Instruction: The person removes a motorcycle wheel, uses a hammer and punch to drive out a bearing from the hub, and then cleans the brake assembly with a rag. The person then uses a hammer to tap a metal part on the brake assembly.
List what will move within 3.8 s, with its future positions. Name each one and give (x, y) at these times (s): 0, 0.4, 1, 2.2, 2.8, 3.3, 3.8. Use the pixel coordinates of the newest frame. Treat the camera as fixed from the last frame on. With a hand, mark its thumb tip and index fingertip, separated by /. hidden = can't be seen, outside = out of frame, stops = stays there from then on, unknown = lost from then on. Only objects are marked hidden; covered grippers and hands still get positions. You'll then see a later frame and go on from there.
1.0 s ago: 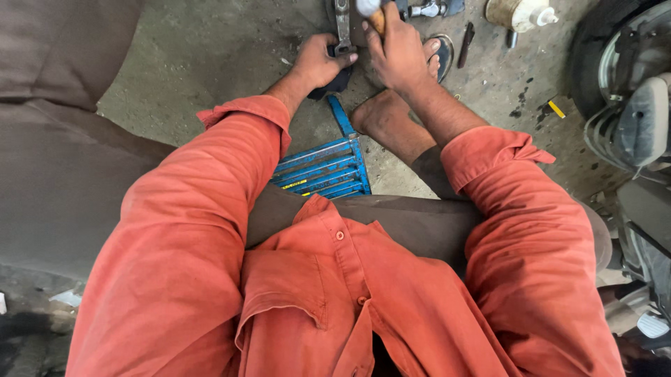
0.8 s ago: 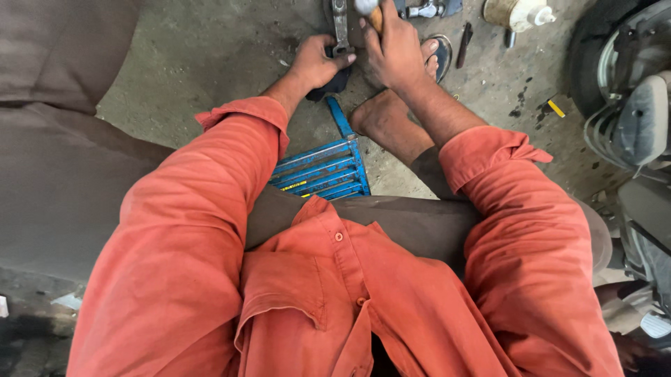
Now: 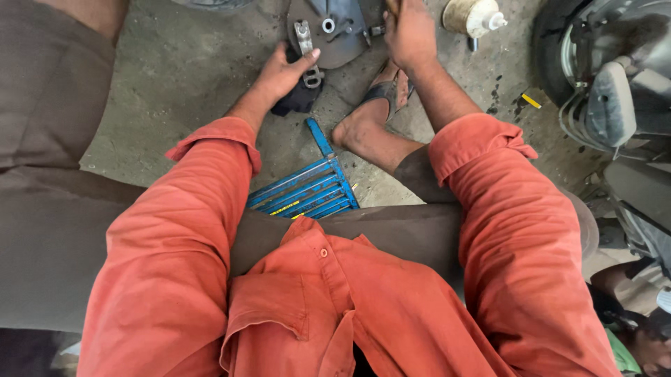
round metal brake backing plate: (329, 29) (321, 28) (302, 155) (320, 121) (308, 213) (284, 181) (284, 183)
black rag: (297, 98) (315, 82) (294, 182) (237, 105) (276, 204) (247, 163) (243, 167)
left hand: (332, 43)/(307, 35) (340, 38)/(318, 26) (323, 218)/(303, 204) (254, 197)/(193, 66) (293, 241)/(292, 197) (284, 239)/(294, 220) (284, 237)/(297, 223)

